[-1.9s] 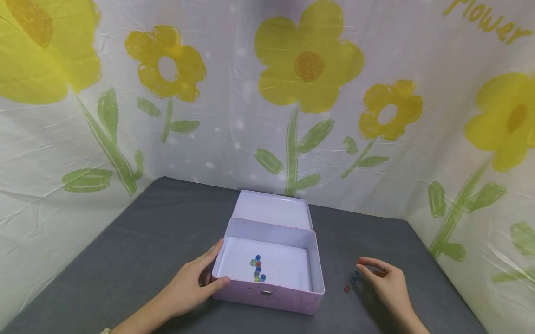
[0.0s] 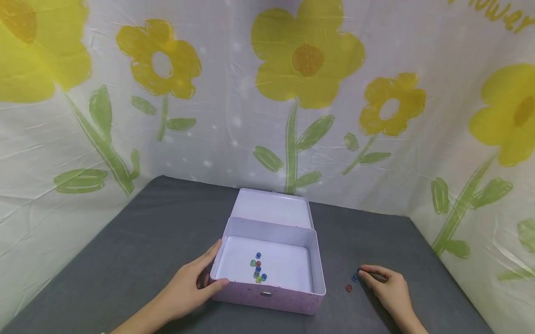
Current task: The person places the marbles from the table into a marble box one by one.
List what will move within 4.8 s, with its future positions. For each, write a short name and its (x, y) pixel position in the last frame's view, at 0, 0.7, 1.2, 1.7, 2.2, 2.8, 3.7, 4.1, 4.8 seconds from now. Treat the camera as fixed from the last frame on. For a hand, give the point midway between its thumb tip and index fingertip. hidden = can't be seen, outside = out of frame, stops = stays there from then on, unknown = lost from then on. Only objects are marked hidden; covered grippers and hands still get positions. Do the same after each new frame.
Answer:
blue glass marble: (358, 272) (356, 257) (342, 238) (314, 224) (294, 218) (276, 217) (268, 243) (267, 255) (267, 261)
right hand: (353, 268) (351, 255) (337, 237) (310, 224) (290, 219) (273, 217) (263, 244) (262, 254) (264, 259)

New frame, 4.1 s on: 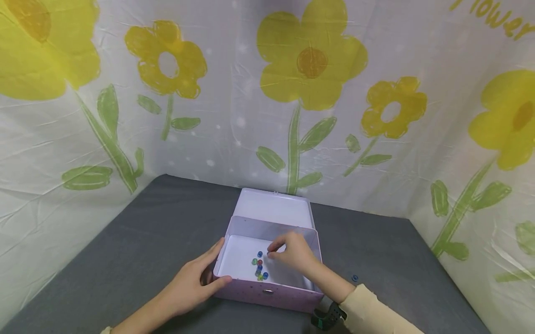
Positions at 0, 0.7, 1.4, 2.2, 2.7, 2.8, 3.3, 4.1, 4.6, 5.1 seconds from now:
right hand: (264, 253) (266, 258) (267, 238) (311, 234) (342, 245) (348, 249) (353, 260) (349, 275) (349, 274) (349, 267)

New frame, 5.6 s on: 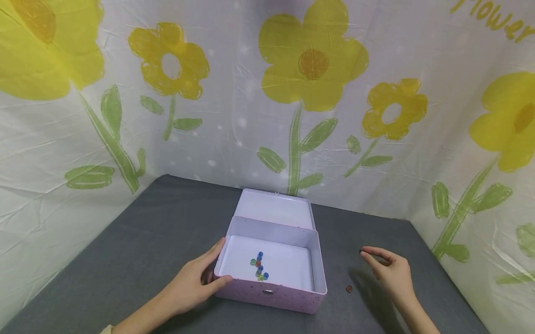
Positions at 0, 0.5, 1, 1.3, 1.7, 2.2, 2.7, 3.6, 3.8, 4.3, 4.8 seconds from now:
blue glass marble: (361, 251) (349, 243) (330, 231) (314, 224) (291, 217) (276, 215) (271, 224) (266, 254) (265, 257) stops
right hand: (356, 249) (345, 242) (325, 232) (310, 225) (287, 216) (272, 215) (266, 224) (262, 254) (262, 256) (263, 252) (267, 238)

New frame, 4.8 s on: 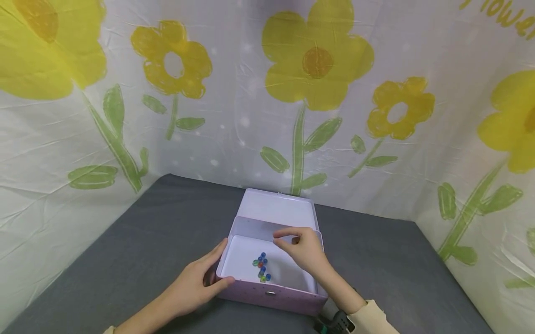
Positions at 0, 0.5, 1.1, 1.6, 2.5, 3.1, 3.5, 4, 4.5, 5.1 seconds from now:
red glass marble: (353, 291) (353, 291) (353, 291) (353, 291) (351, 290) (362, 274) (369, 263) (344, 247) (308, 231) (280, 222)
right hand: (270, 239) (308, 243) (354, 257) (354, 273) (344, 290) (355, 273) (361, 261) (338, 245) (302, 231) (276, 222)

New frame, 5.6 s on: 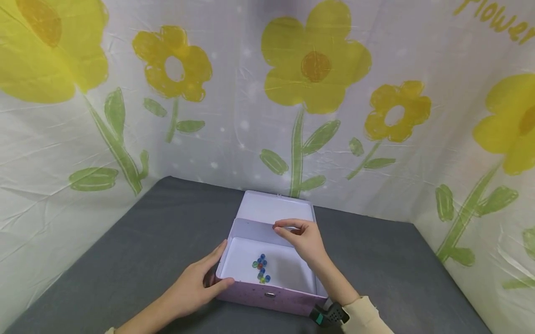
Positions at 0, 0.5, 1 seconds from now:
red glass marble: (274, 226) (269, 247) (272, 261)
right hand: (270, 227) (264, 247) (268, 262)

